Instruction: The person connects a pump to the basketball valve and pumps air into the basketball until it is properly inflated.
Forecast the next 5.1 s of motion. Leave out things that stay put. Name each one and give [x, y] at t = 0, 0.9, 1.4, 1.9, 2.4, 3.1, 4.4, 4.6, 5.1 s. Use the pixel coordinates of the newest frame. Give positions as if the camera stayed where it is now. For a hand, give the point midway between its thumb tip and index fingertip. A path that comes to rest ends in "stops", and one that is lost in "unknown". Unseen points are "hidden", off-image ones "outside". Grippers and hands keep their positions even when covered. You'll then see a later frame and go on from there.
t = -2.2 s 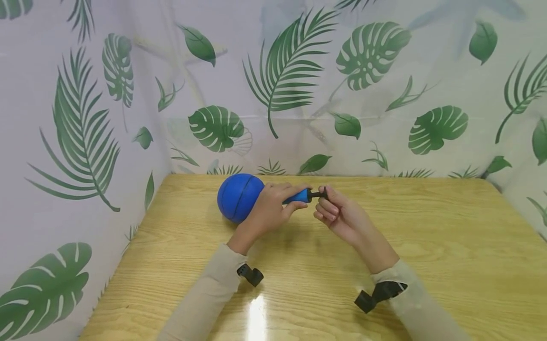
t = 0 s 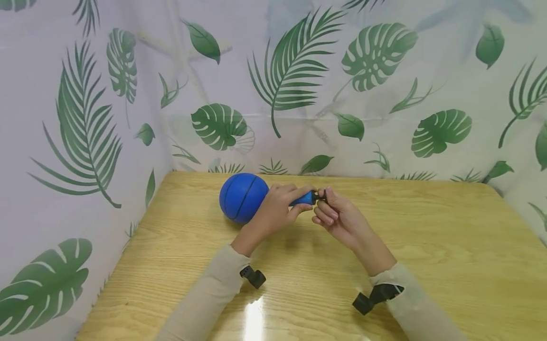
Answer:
small blue basketball: [244, 199] [246, 199] [248, 197] [255, 201] [261, 200] stops
blue hand pump: [297, 199] [299, 202] [296, 209] [300, 221] [304, 219] [307, 224] [310, 225] stops
left hand: [319, 195] [320, 199] [303, 197] [280, 196] [287, 200] stops
right hand: [329, 190] [323, 190] [316, 205] [305, 221] [304, 218] [308, 224] [312, 226] stops

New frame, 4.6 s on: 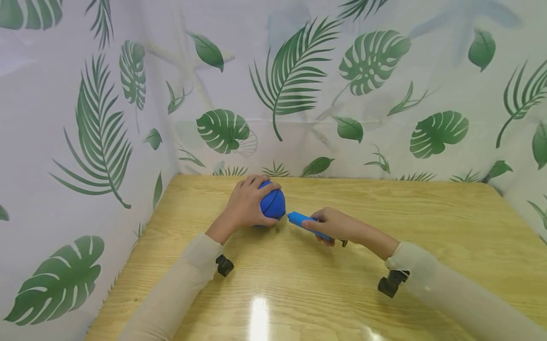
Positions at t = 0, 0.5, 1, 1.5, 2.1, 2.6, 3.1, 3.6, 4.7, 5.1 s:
blue hand pump: [311, 225] [313, 226] [344, 235] [344, 232] [342, 228] [339, 213] [352, 196] [364, 199] [369, 209] [369, 209]
right hand: [313, 225] [315, 226] [343, 233] [342, 228] [340, 225] [337, 208] [351, 194] [362, 198] [368, 207] [368, 208]

